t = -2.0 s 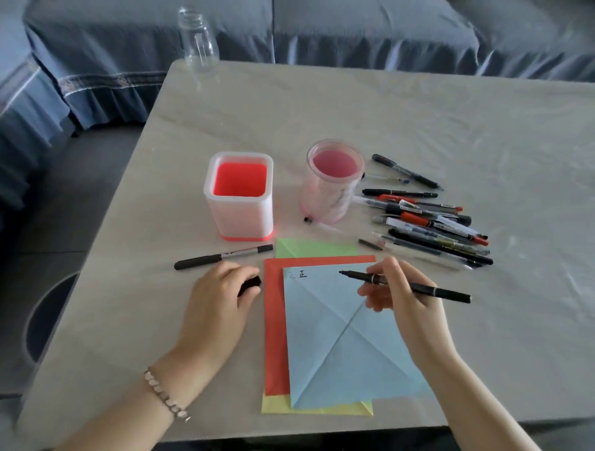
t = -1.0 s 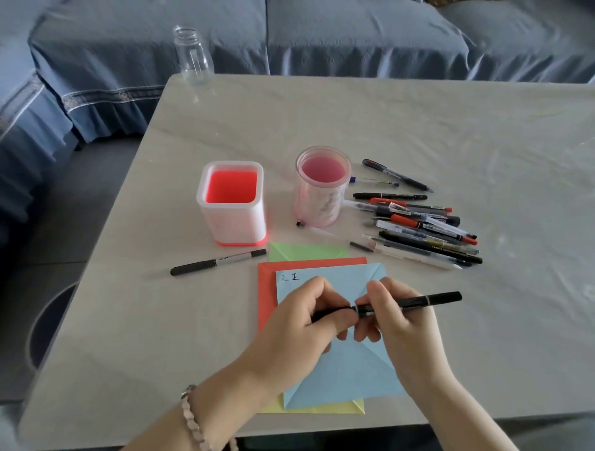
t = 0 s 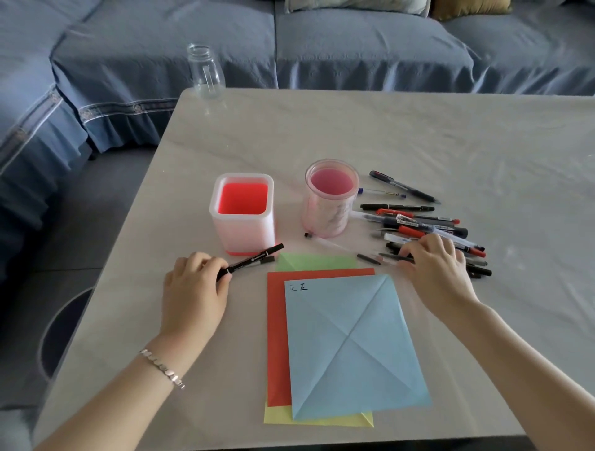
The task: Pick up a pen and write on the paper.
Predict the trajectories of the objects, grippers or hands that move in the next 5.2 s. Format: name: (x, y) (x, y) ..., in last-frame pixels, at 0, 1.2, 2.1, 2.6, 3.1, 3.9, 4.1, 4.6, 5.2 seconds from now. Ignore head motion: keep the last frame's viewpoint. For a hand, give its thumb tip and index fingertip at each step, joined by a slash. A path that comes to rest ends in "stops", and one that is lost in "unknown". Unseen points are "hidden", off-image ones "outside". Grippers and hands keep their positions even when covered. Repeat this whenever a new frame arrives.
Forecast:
black twin-tip marker: (245, 262) (245, 283) stops
black marker cap with clip: (222, 272) (213, 293) stops
clear gel pen with dark grip: (420, 261) (381, 301) (407, 299) (360, 269) stops
left hand: (220, 285)/(220, 276) (340, 322)/(349, 342) (283, 310)/(290, 290) (325, 351)/(330, 321) stops
right hand: (402, 257)/(402, 248) (332, 298)/(353, 320) (371, 279)/(376, 289) (324, 250)/(330, 278) (329, 261)/(336, 286) (327, 262)/(336, 285) (328, 266)/(337, 286) (327, 264)/(337, 286) (331, 270)/(340, 287)

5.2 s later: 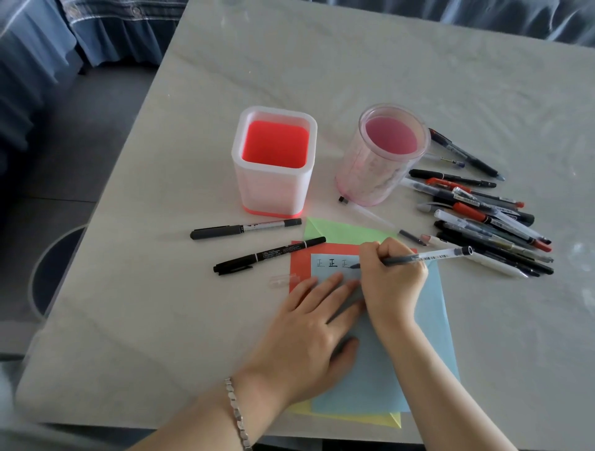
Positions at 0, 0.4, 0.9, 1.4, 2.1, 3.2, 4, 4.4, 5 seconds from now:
clear gel pen with dark grip: (412, 259) (436, 263) (474, 311) (480, 320) (452, 321) (261, 241) (244, 231) stops
small clear pen cap: (284, 280) (284, 280) (307, 290) (340, 306) (370, 326) hidden (193, 239) stops
frosted white pen with black ends: (382, 222) (382, 222) (382, 222) (382, 222) (382, 222) (382, 222) (413, 209) (462, 260) (423, 256)
left hand: (352, 337)/(361, 302) (349, 334)/(353, 306) (278, 290)/(281, 276) (362, 304)/(362, 305) (389, 325)/(395, 334) (231, 250)/(230, 242) (285, 265)/(295, 243) (348, 316)/(353, 282) (350, 315)/(355, 281)
right hand: (370, 248)/(382, 271) (388, 232)/(386, 259) (416, 284)/(420, 298) (421, 298)/(422, 317) (432, 281)/(397, 325) (383, 264)/(374, 261) (417, 233)/(421, 235) (424, 220)/(401, 231) (378, 236)/(378, 263)

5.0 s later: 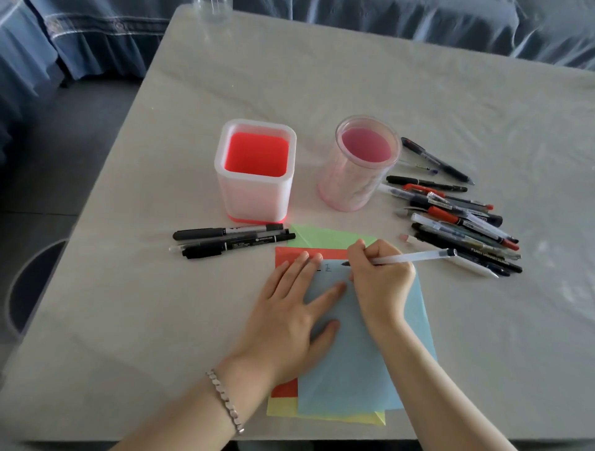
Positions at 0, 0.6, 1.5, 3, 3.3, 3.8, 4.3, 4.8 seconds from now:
frosted white pen with black ends: (401, 259) (393, 257) (397, 258) (428, 318) (380, 291) (232, 235) (227, 234) (227, 234)
white click pen with pink button: (456, 259) (456, 259) (456, 259) (456, 259) (456, 259) (437, 258) (457, 237) (423, 322)
left hand: (333, 317)/(338, 285) (334, 316)/(339, 282) (333, 317)/(338, 285) (330, 304)/(331, 283) (395, 304)/(395, 288) (214, 259)/(227, 242) (311, 299)/(309, 267) (333, 320)/(339, 280)
right hand: (358, 240)/(359, 267) (349, 242)/(359, 269) (353, 247)/(365, 272) (397, 288)/(387, 279) (370, 303)/(366, 257) (426, 263)/(421, 243) (440, 237)/(444, 232) (439, 246)/(454, 287)

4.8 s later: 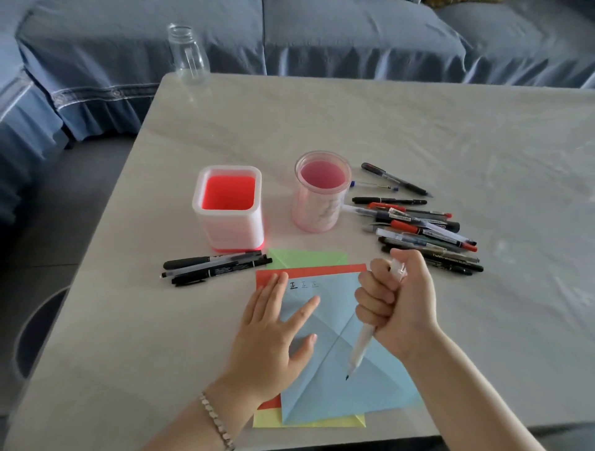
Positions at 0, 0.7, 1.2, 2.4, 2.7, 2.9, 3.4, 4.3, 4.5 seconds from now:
white click pen with pink button: (374, 319) (416, 279) (386, 263) (372, 266) (373, 265) (374, 266) (371, 266) (426, 273) (427, 287)
right hand: (386, 253)/(399, 287) (366, 261)/(392, 272) (331, 245)/(343, 268) (336, 259)/(346, 281) (337, 263)/(348, 282) (337, 262)/(348, 282) (335, 263)/(345, 283) (408, 251)/(387, 251) (442, 230)/(427, 272)

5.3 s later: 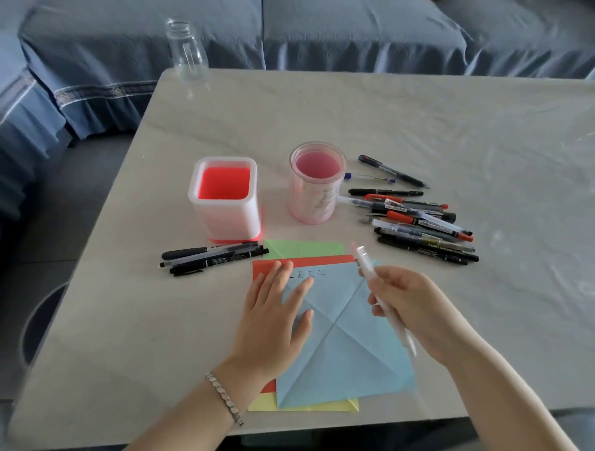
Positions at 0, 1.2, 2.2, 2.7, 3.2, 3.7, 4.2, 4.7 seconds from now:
white click pen with pink button: (384, 299) (221, 258) (217, 270) stops
black brush pen with gold lettering: (422, 251) (422, 246) (341, 261) (372, 280) (424, 268) (406, 268) (374, 257) (371, 259)
small plain black pen cap: hidden hidden (289, 283) (332, 303) (271, 292) (247, 268) stops
left hand: (307, 309)/(308, 280) (202, 271)/(208, 262) (310, 280)/(318, 270) (342, 307)/(344, 314) (275, 291)/(277, 292) (300, 316)/(309, 291) (335, 342)/(339, 309) (336, 340)/(340, 307)
right hand: (368, 278)/(357, 276) (413, 243)/(411, 229) (345, 269)/(352, 272) (338, 266)/(358, 298) (398, 247)/(406, 276) (383, 249)/(371, 263) (346, 237)/(354, 265) (347, 246)/(352, 267)

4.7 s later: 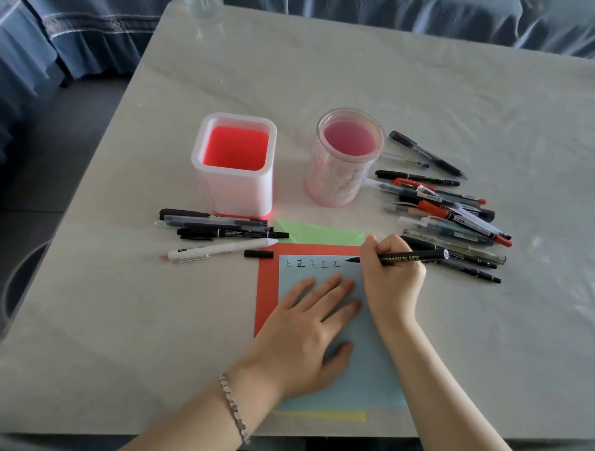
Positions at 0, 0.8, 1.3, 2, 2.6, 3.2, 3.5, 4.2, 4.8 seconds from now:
black brush pen with gold lettering: (399, 258) (399, 256) (404, 257) (399, 258) (411, 262) (443, 302) (447, 306) (465, 307) (447, 318)
small plain black pen cap: (259, 254) (259, 254) (259, 254) (259, 254) (259, 254) (267, 269) (258, 271) (356, 332) (372, 346)
left hand: (348, 342)/(353, 304) (348, 342)/(354, 304) (348, 342)/(353, 304) (348, 342)/(354, 304) (346, 341)/(351, 307) (251, 274)/(262, 258) (247, 276)/(247, 267) (351, 313)/(353, 309) (370, 323)/(380, 323)
right hand: (371, 239)/(374, 263) (373, 241)/(379, 265) (375, 241)/(380, 266) (368, 244)/(380, 269) (388, 232)/(388, 260) (402, 276)/(409, 307) (403, 278)/(411, 309) (451, 266)/(419, 301) (421, 279)/(403, 317)

